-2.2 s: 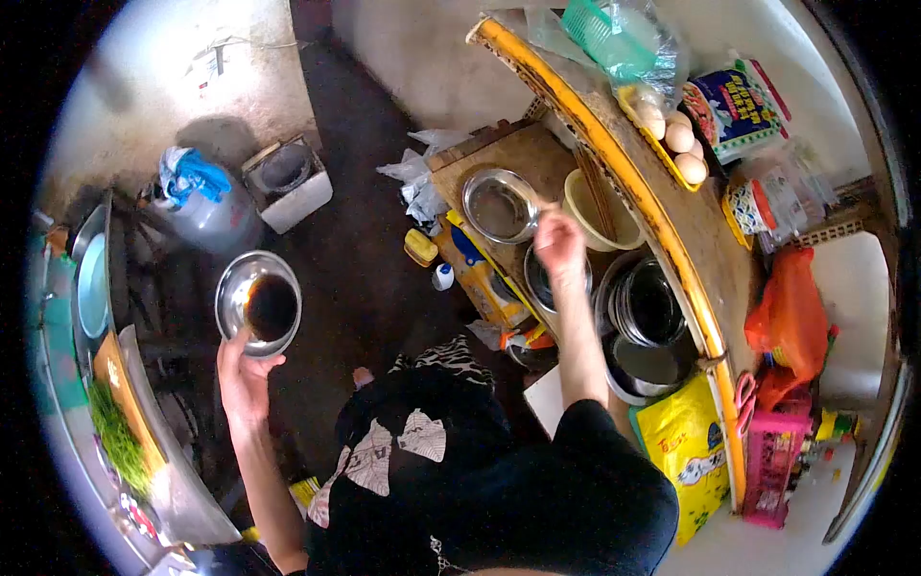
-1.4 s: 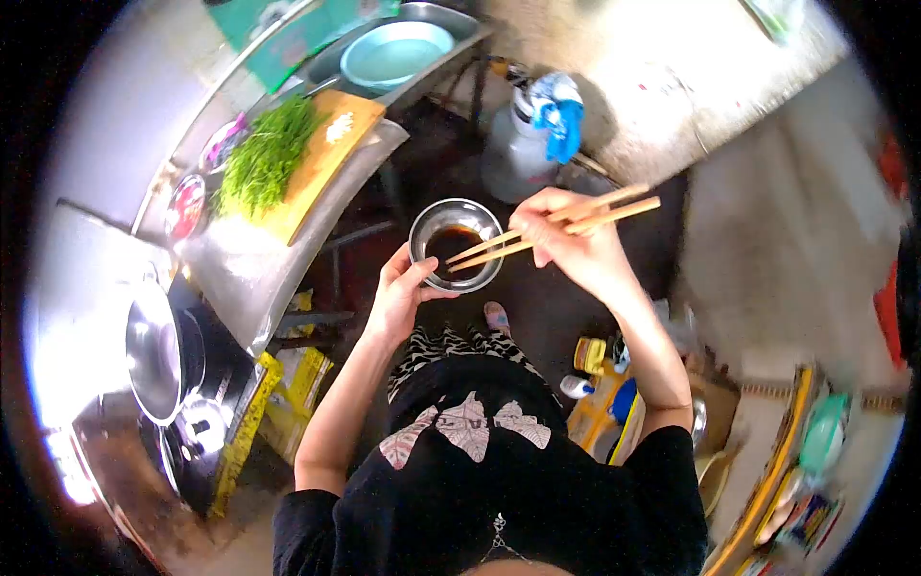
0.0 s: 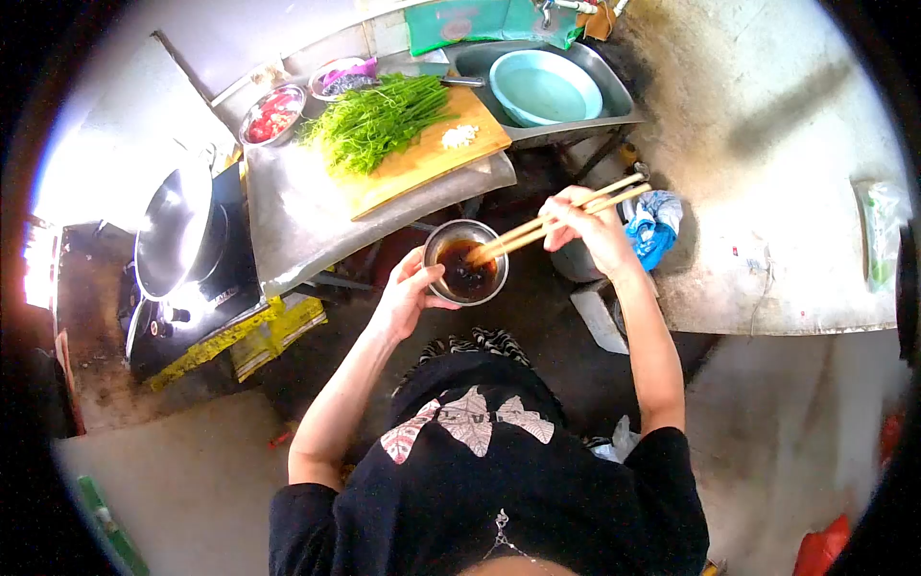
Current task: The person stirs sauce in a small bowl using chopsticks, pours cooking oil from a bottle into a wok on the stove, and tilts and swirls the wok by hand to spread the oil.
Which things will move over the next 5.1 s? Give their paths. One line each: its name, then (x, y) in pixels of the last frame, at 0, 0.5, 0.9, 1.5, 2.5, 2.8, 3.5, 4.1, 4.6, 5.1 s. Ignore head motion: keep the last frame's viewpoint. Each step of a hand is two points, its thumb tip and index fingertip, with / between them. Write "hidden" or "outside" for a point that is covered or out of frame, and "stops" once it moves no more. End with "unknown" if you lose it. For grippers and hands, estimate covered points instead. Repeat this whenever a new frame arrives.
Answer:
small steel sauce bowl: (466, 262) (455, 262) (456, 268) (460, 277) (445, 261) (441, 260) (437, 261) (452, 256) (496, 258) (506, 269)
pair of wooden chopsticks: (558, 220) (549, 226) (536, 237) (537, 237) (534, 248) (520, 239) (503, 220) (548, 227) (606, 248) (620, 218)
left hand: (440, 265)/(446, 247) (430, 267)/(439, 253) (428, 272)/(440, 259) (434, 277)/(443, 263) (423, 266)/(428, 251) (419, 265)/(426, 251) (411, 263)/(421, 249) (426, 258)/(437, 246) (472, 258)/(480, 249) (479, 259)/(491, 253)
right hand: (555, 202)/(550, 213) (549, 206)/(546, 217) (534, 217)/(529, 228) (539, 213)/(534, 225) (531, 224)/(531, 235) (524, 214)/(521, 227) (506, 198)/(505, 209) (540, 203)/(537, 215) (586, 226)/(583, 237) (586, 201)/(583, 207)

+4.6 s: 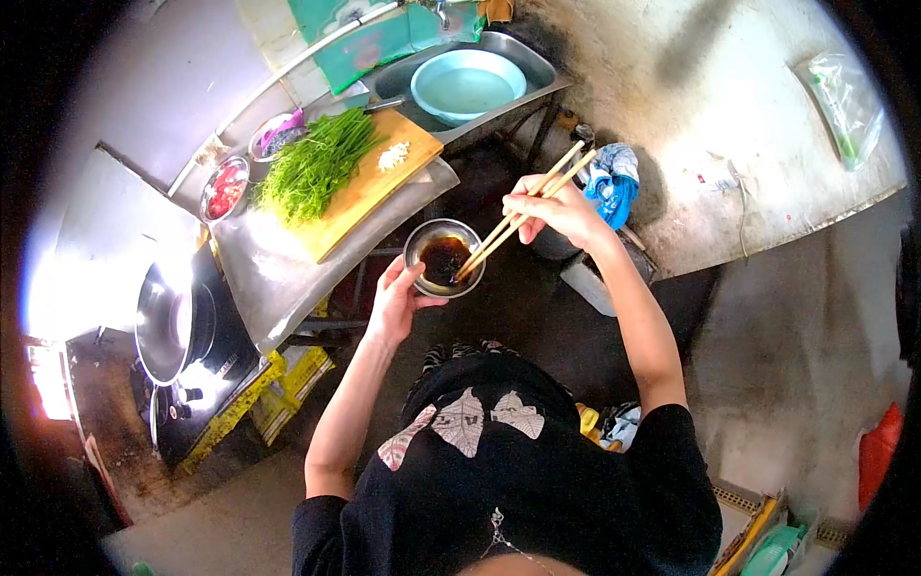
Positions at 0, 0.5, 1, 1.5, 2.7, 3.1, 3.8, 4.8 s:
small steel sauce bowl: (443, 258) (453, 264) (443, 269) (426, 268) (388, 258) (381, 261) (476, 260) (679, 410)
pair of wooden chopsticks: (524, 212) (517, 180) (520, 209) (510, 201) (452, 201) (445, 200) (562, 217) (699, 476)
left hand: (420, 264)/(427, 253) (424, 263)/(437, 254) (412, 266)/(425, 262) (395, 269)/(410, 261) (356, 261)/(371, 252) (352, 265)/(366, 254) (451, 258)/(462, 251) (678, 393)/(679, 393)
right hand: (510, 199)/(513, 211) (498, 175)/(500, 182) (492, 214)/(499, 220) (477, 207)/(484, 213) (426, 186)/(433, 198) (419, 184)/(425, 195) (560, 204)/(555, 210) (724, 477)/(714, 479)

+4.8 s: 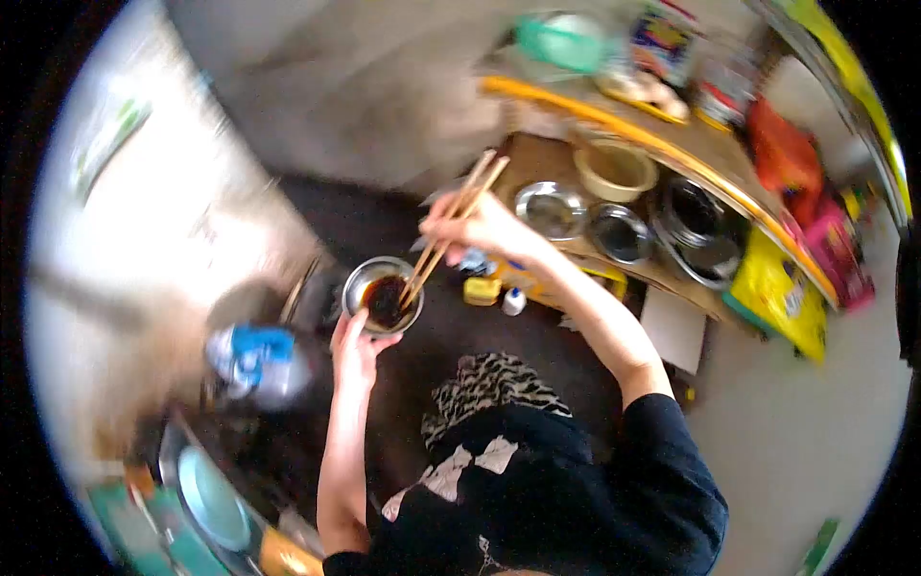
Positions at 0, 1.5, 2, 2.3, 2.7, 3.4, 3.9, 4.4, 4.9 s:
small steel sauce bowl: (383, 295) (733, 148) (734, 151) (735, 150) (729, 145) stops
pair of wooden chopsticks: (453, 228) (738, 123) (741, 148) (742, 151) (742, 152) (742, 152) hidden hidden hidden
left hand: (363, 309)/(369, 297) (714, 125)/(710, 133) (719, 126)/(717, 140) (724, 126)/(717, 140) (733, 126)/(724, 110) (501, 328)/(496, 340) (437, 466)/(438, 462) (484, 544)/(485, 538) (526, 538)/(531, 526)
right hand: (428, 222)/(437, 229) (760, 106)/(755, 109) (764, 137)/(757, 137) (766, 141)/(758, 142) (785, 170)/(774, 165) (552, 222)/(545, 224) (471, 346)/(470, 347) (408, 397)/(408, 398) (383, 498)/(385, 497)

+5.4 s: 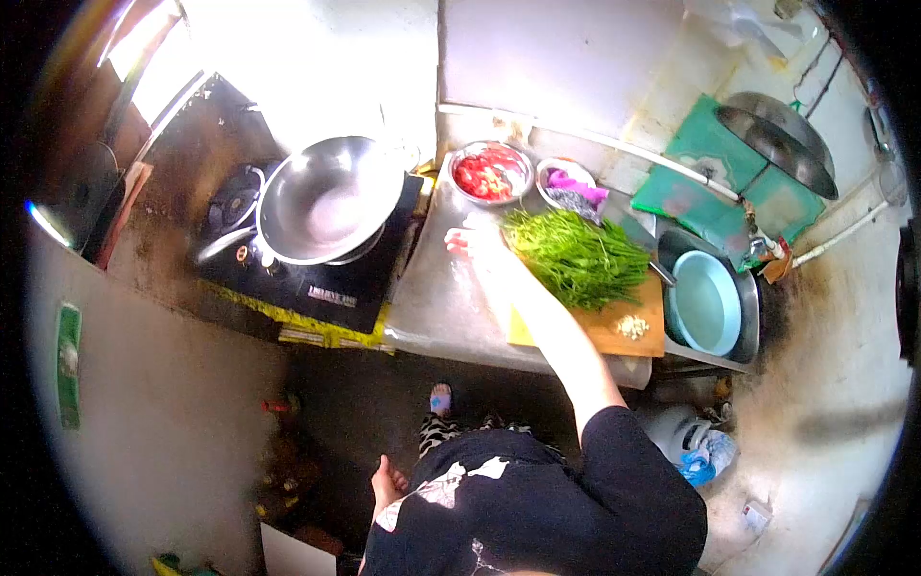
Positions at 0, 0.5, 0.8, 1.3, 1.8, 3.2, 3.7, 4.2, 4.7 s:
steel bowl of chopped tomatoes: (489, 173) (488, 165) (506, 132) (403, 434) outside outside outside stops
left hand: (380, 452)/(385, 474) (335, 431)/(341, 455) (356, 446)/(364, 468) (387, 465)/(386, 447) outside outside outside outside (434, 574)/(438, 571)
right hand: (468, 215)/(460, 220) (488, 186)/(481, 190) (536, 173)/(543, 177) (453, 419)/(458, 424) outside outside outside (465, 514)/(466, 510) (632, 411)/(629, 413)

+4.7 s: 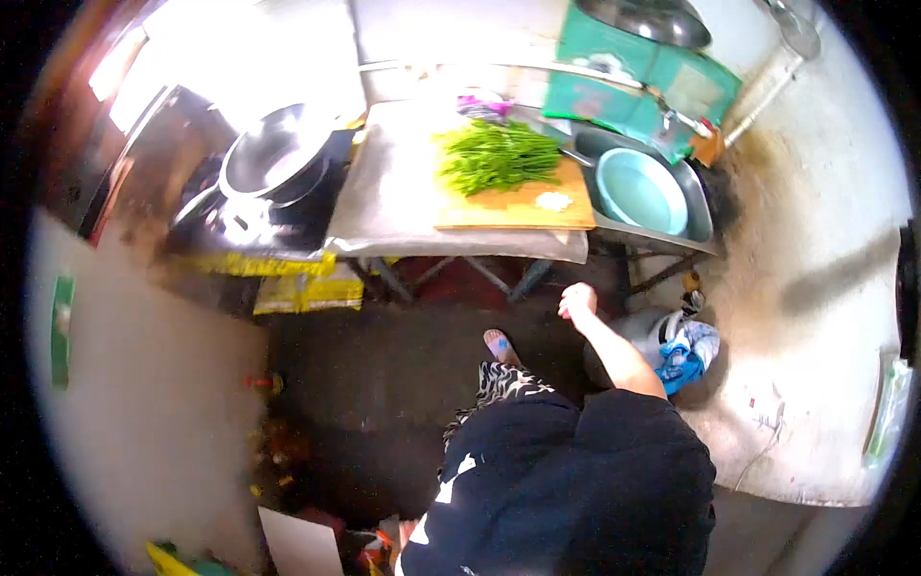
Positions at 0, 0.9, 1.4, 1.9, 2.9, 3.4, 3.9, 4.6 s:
steel counter sheet: (410, 194) (412, 183) (408, 180) (402, 178) (410, 188) stops
left hand: (383, 491)/(388, 488) (413, 241)/(412, 250) (411, 244)/(411, 251) (411, 243)/(411, 259) (432, 483)/(430, 482) (439, 568)/(440, 569) outside outside
right hand: (568, 292)/(564, 294) (582, 233)/(582, 236) (582, 237)/(582, 241) (579, 234)/(579, 236) (436, 318)/(444, 317) outside unknown

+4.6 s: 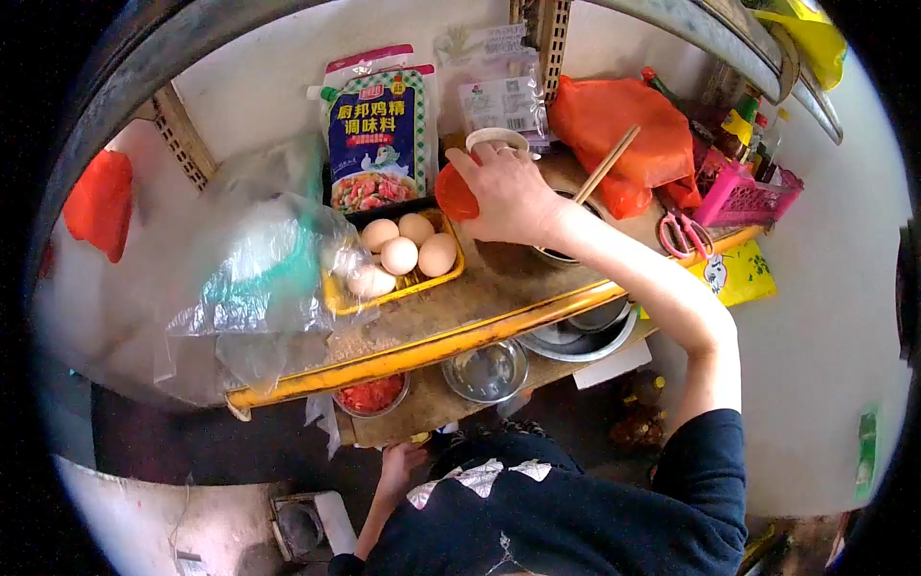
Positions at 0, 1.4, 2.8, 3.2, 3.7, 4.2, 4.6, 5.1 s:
round red jar lid: (459, 190) (485, 217) hidden hidden hidden hidden hidden hidden
patterned ceramic seasoning jar: (497, 148) (498, 161) (641, 553) outside outside hidden hidden hidden
left hand: (412, 445)/(416, 445) (415, 452)/(413, 452) (644, 537)/(653, 548) outside outside outside outside outside
right hand: (473, 219)/(458, 151) (476, 161)/(483, 132) outside/(655, 563) outside unknown

